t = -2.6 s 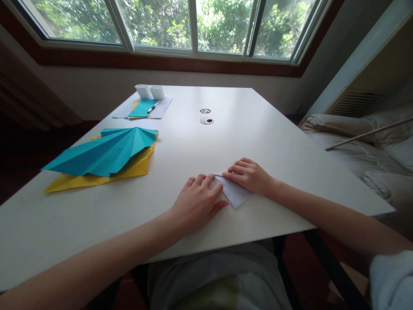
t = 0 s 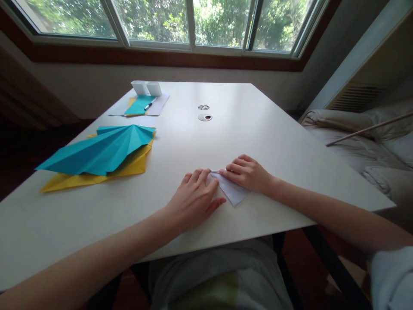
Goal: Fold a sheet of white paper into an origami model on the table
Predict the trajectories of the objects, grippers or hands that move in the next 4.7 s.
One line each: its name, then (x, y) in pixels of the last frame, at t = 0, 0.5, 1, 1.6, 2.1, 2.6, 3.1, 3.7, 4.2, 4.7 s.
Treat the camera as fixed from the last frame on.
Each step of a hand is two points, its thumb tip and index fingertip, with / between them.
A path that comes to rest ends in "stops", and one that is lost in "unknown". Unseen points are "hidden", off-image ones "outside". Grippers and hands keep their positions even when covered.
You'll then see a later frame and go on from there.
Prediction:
left hand: (223, 197)/(217, 184) (224, 198)/(219, 183) (223, 204)/(219, 183) (225, 203)/(218, 183) (225, 196)/(221, 172) (224, 194)/(218, 173) (225, 196)/(224, 172) (225, 196)/(226, 176) stops
right hand: (228, 173)/(222, 172) (228, 174)/(223, 173) (232, 172)/(226, 172) (242, 175)/(238, 176) (242, 174)/(238, 176) (245, 175)/(238, 177) (244, 176)/(237, 176) (246, 177)/(240, 178) (247, 180)/(238, 179) (247, 179)/(241, 170)

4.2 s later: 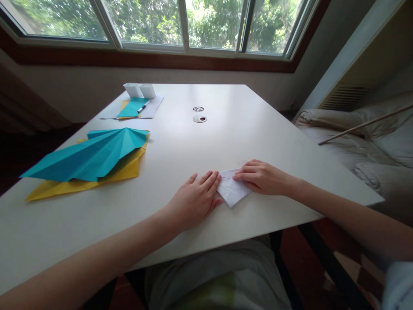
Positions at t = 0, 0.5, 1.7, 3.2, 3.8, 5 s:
white folded origami paper: (231, 186) (232, 187) (215, 177) stops
left hand: (221, 198)/(222, 179) (222, 198)/(222, 178) (202, 179)/(209, 174) (207, 194)/(213, 179) (213, 191)/(216, 178) (211, 189)/(217, 180)
right hand: (243, 181)/(233, 180) (242, 180)/(236, 171) (233, 188)/(219, 174) (228, 177)/(227, 176) (221, 174)/(225, 167) (219, 193)/(224, 188)

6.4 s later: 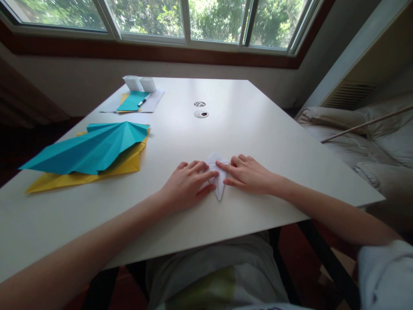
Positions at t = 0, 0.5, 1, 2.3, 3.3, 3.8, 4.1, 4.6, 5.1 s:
left hand: (213, 185)/(218, 175) (214, 184)/(217, 174) (213, 187)/(214, 185) (218, 186)/(218, 190) stops
right hand: (223, 182)/(217, 163) (229, 178)/(222, 164) (228, 187)/(221, 188) (231, 196)/(220, 189) (230, 190)/(219, 188) (231, 195)/(220, 189) (231, 194)/(220, 189) (229, 192)/(220, 188) (227, 194)/(220, 188)

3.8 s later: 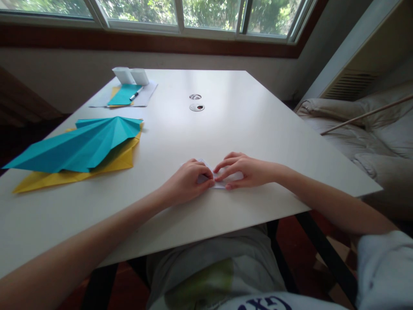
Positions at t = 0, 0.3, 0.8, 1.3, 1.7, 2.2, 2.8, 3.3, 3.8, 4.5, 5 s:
white folded origami paper: (216, 177) (216, 178) (216, 178) (216, 178) (215, 178) (215, 179) (216, 178) (216, 178) (215, 179) (212, 177) (205, 176)
left hand: (215, 181)/(213, 184) (215, 180)/(214, 184) (214, 181)/(214, 183) (215, 181)/(214, 183) (214, 181)/(213, 184) (214, 181)/(214, 184) (214, 182)/(213, 184) (214, 182)/(212, 184) (213, 182)/(212, 183) (213, 186)/(207, 177) (194, 183)/(190, 170)

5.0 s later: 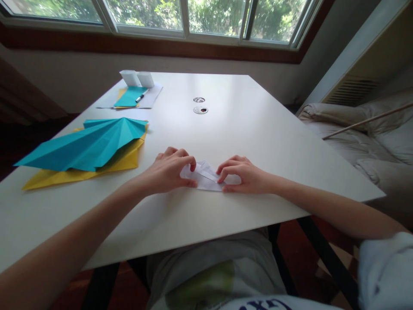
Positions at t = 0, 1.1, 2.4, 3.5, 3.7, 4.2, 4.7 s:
white folded origami paper: (208, 177) (213, 169) (215, 177) (217, 183) (216, 184) (217, 186) (218, 187)
left hand: (198, 184)/(193, 172) (192, 185)/(215, 181) (205, 166)/(204, 163) (205, 169)/(208, 170) (204, 170)/(208, 172) (204, 179)/(209, 174) (208, 180)/(217, 172)
right hand: (224, 190)/(221, 185) (227, 186)/(221, 178) (222, 167)/(219, 161) (224, 168)/(224, 168) (224, 169)/(223, 171) (228, 174)/(221, 172) (224, 175)/(220, 168)

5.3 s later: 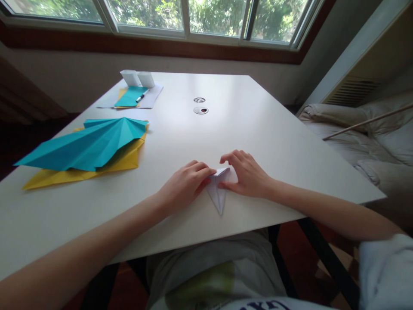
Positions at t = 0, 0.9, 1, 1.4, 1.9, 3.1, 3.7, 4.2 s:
left hand: (208, 179)/(217, 175) (208, 180)/(216, 179) (208, 180)/(216, 178) (209, 184)/(215, 178) (205, 184)/(214, 176) (203, 190)/(213, 176) (197, 183)/(215, 173) (210, 189)/(206, 181)
right hand: (221, 183)/(221, 164) (222, 219)/(215, 177) (222, 209)/(218, 172) (226, 179)/(222, 178) (226, 178)/(221, 176) (237, 176)/(230, 178) (225, 180)/(225, 172) (229, 167)/(220, 148)

